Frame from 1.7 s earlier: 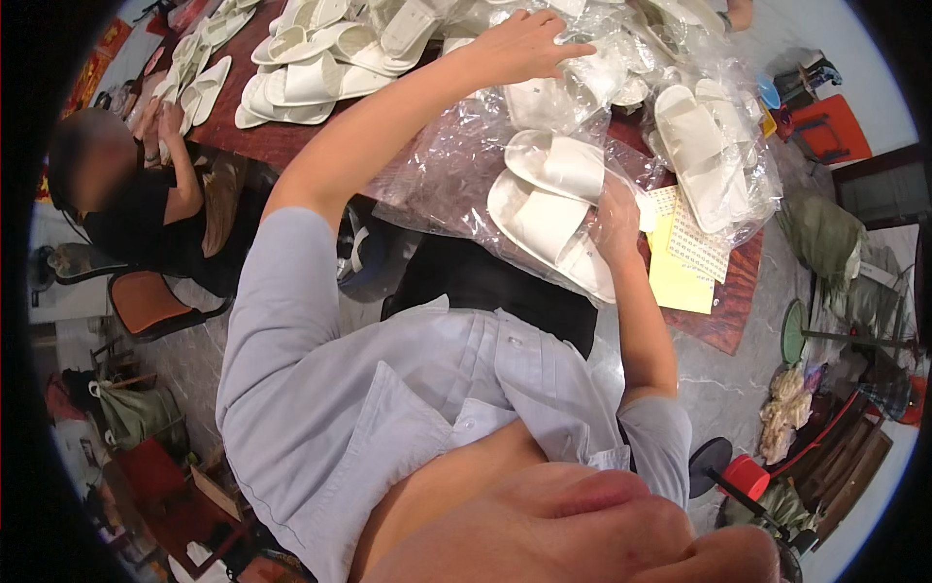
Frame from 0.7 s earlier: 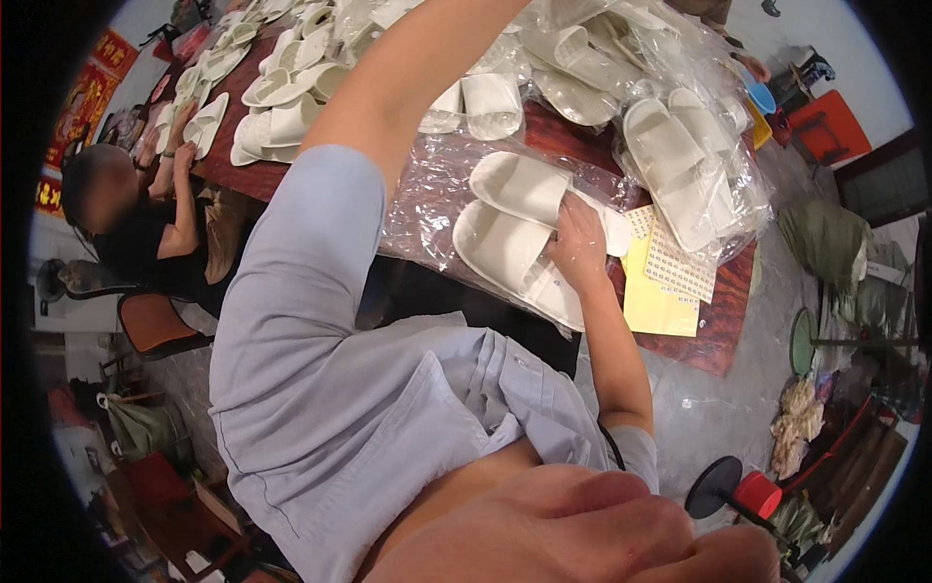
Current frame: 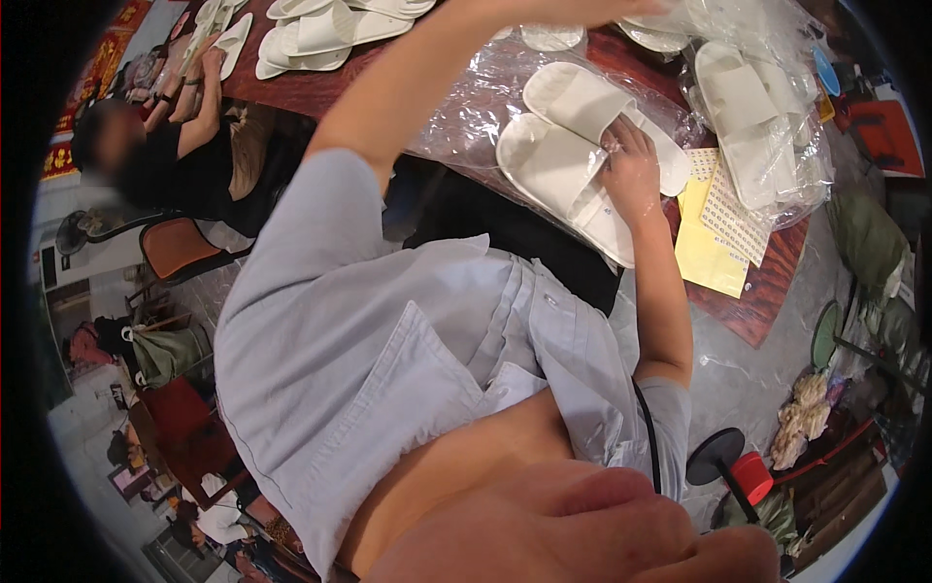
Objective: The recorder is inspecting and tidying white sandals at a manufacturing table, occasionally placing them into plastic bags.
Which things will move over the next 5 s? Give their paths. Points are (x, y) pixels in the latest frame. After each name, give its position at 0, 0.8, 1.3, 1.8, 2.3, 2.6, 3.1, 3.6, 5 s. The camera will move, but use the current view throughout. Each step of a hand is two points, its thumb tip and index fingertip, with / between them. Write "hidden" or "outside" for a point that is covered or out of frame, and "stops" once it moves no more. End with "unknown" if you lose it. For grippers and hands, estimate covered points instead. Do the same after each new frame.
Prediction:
pair of white slide sandals: (582, 150) (677, 183) (527, 205) (596, 119) (620, 137) (612, 138) (620, 158) (609, 141) (606, 134)
clear plastic bag: (524, 124) (540, 145) (482, 111) (502, 126) (532, 124) (507, 129) (501, 123) stops
small round size sticker: hidden hidden hidden hidden hidden (612, 194) (612, 194) (597, 175) (600, 190)
left hand: (651, 8)/outside (570, 135)/(590, 95) (568, 130)/(582, 91) (563, 113)/(576, 79) (455, 25)/(460, 16) (506, 38)/(512, 19) (603, 160)/(635, 128) (590, 135)/(611, 105) (590, 139)/(607, 107)
right hand: (606, 160)/(602, 134) (696, 204)/(702, 185) (571, 188)/(610, 127) (626, 119)/(621, 101) (643, 147)/(639, 137) (633, 149)/(636, 125) (628, 196)/(632, 185) (597, 186)/(604, 174) (598, 192)/(605, 191)

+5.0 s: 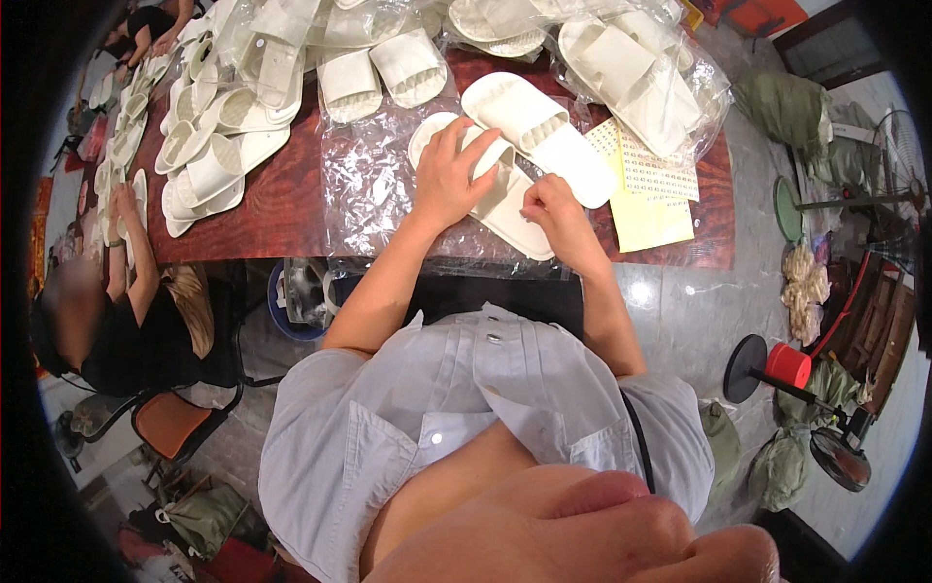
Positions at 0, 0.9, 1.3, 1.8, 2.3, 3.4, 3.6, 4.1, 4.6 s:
small round size sticker: (524, 213) (541, 233) stops
right hand: (523, 214)/(529, 210) (543, 223)/(550, 213) (696, 215)/(698, 207) (690, 210)/(693, 206) (690, 210)/(692, 207) (690, 219)/(698, 213) (680, 220)/(688, 212) (612, 184)/(603, 173) (621, 216)/(601, 186)

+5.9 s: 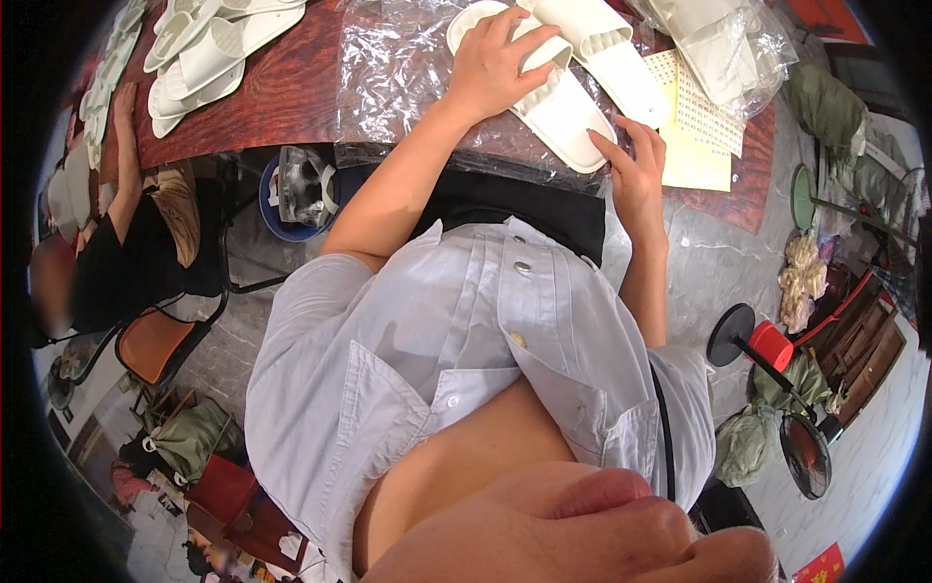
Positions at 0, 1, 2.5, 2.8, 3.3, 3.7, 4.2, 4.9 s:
pair of white slide sandals: (561, 66) (561, 67) (557, 71) (555, 70) (564, 62) (566, 31) outside hidden
small round size sticker: hidden (586, 133) (732, 179) (734, 180) hidden hidden hidden hidden
left hand: (546, 65)/(561, 32) (545, 63)/(557, 32) (541, 66)/(553, 33) (541, 66)/(553, 33) (556, 74)/(557, 33) (531, 103)/(522, 42) (538, 120)/(535, 63) (544, 115)/(550, 73)
right hand: (616, 162)/(595, 135) (589, 133)/(594, 125) (733, 177)/(739, 184) (744, 184)/(745, 188) (558, 101)/(554, 76) (589, 56)/(598, 55) outside unknown

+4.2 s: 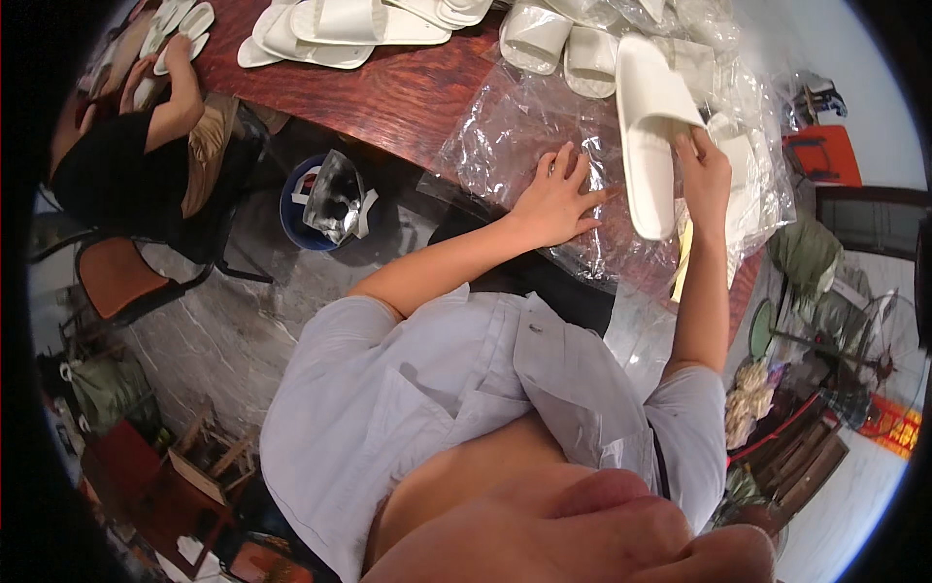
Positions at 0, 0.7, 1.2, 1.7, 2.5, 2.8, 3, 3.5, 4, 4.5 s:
pair of white slide sandals: (658, 124) outside outside stops
pair of white sandals with side cutouts: (740, 175) (740, 175) (740, 175) (740, 175) (740, 175) (726, 168) (720, 161) (777, 201) (577, 164) (569, 172)
clear plastic bag: (553, 168) (553, 168) (562, 150) (572, 172) (562, 175) (562, 175) (562, 175) (562, 175) hidden hidden
clear plastic bag: (754, 182) (754, 182) (754, 182) (754, 182) (738, 185) (729, 174) (726, 166) (774, 210) (550, 166) (543, 169)
left hand: (595, 225)/(611, 179) (597, 222)/(613, 189) (593, 221)/(600, 187) (581, 217)/(600, 184) (617, 221)/(639, 199) (621, 223)/(642, 200) (624, 224)/(650, 203) (629, 224)/(660, 222) (632, 244)/(654, 236) (648, 382)/(675, 385)
right hand: (680, 135)/(681, 128) outside (586, 178)/(579, 140) (625, 217)/(639, 194) (749, 237)/(757, 228) (728, 178)/(738, 170) (727, 161)/(733, 154) (792, 218)/(795, 205) (607, 151)/(601, 144) (587, 164)/(568, 140)

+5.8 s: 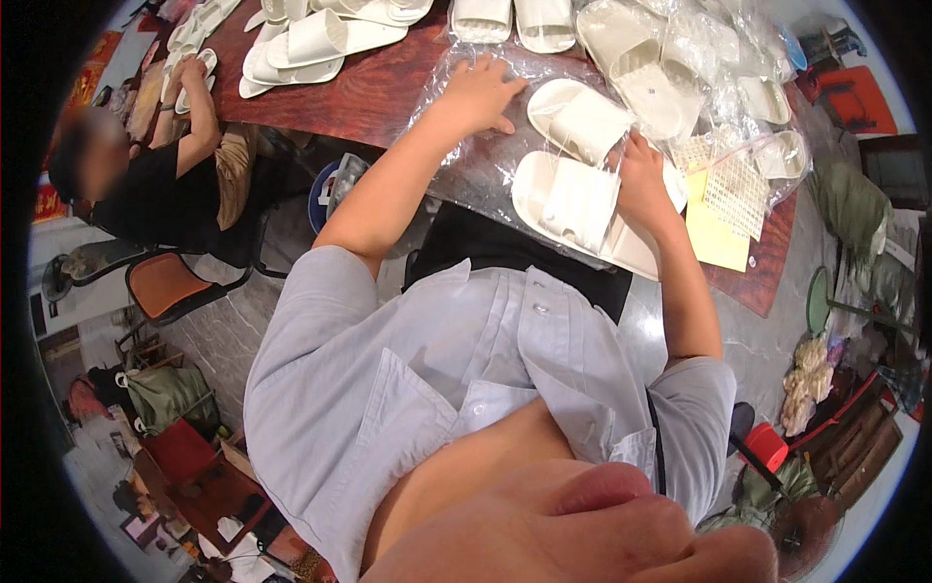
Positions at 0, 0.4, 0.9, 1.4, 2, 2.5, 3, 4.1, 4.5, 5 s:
pair of white sandals with side cutouts: (594, 172) (588, 170) (588, 164) (654, 216) (395, 221) (556, 117) (549, 135) (551, 143) stops
clear plastic bag: (532, 153) (516, 143) (534, 138) (555, 136) (537, 137) (524, 137) (507, 149) (521, 160) stops
left hand: (508, 124)/(526, 82) (551, 108)/(568, 86) (568, 114)/(575, 89) (579, 135)/(585, 93) (572, 118)/(580, 85) (563, 102)/(565, 72) (489, 38)/(492, 20) (566, 107)/(582, 78) stops
right hand: (616, 178)/(605, 161) (619, 177)/(605, 153) (604, 169)/(601, 145) (673, 216)/(685, 193) (433, 220)/(443, 168) (576, 99)/(577, 90) (561, 118)/(568, 97) (738, 243)/(744, 232) (761, 269)/(765, 263) (740, 242)/(743, 236)

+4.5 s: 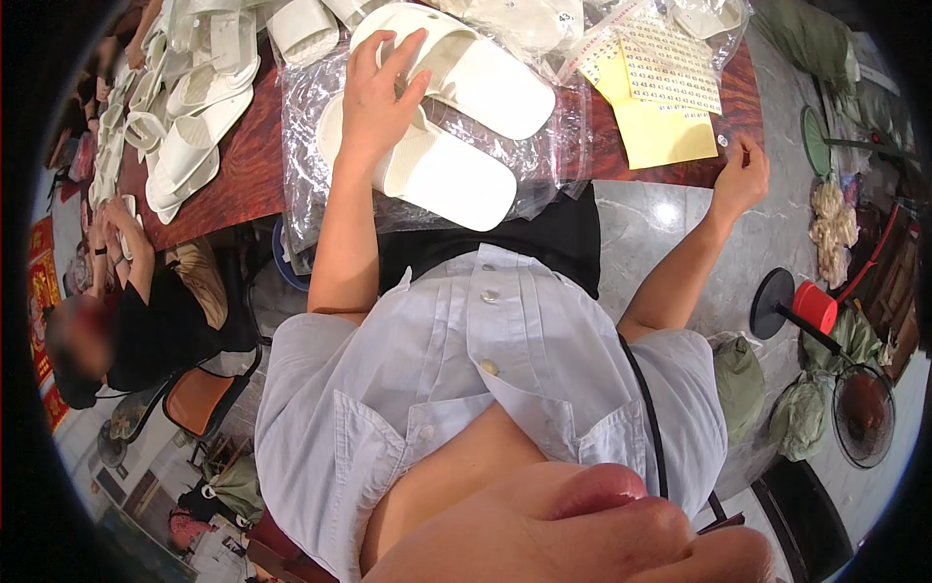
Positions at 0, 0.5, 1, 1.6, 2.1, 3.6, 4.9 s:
left hand: (427, 74)/(426, 36) (427, 75)/(426, 37) (426, 74)/(425, 35) (427, 75)/(426, 36) (429, 74)/(428, 37) (435, 68)/(434, 33) (437, 67)/(401, 24)
right hand: (737, 143)/(740, 135) (701, 121)/(703, 113) (692, 120)/(693, 112) (691, 119)/(691, 110) (688, 128)/(694, 117) (566, 132)/(534, 104) (520, 48)/(518, 8)

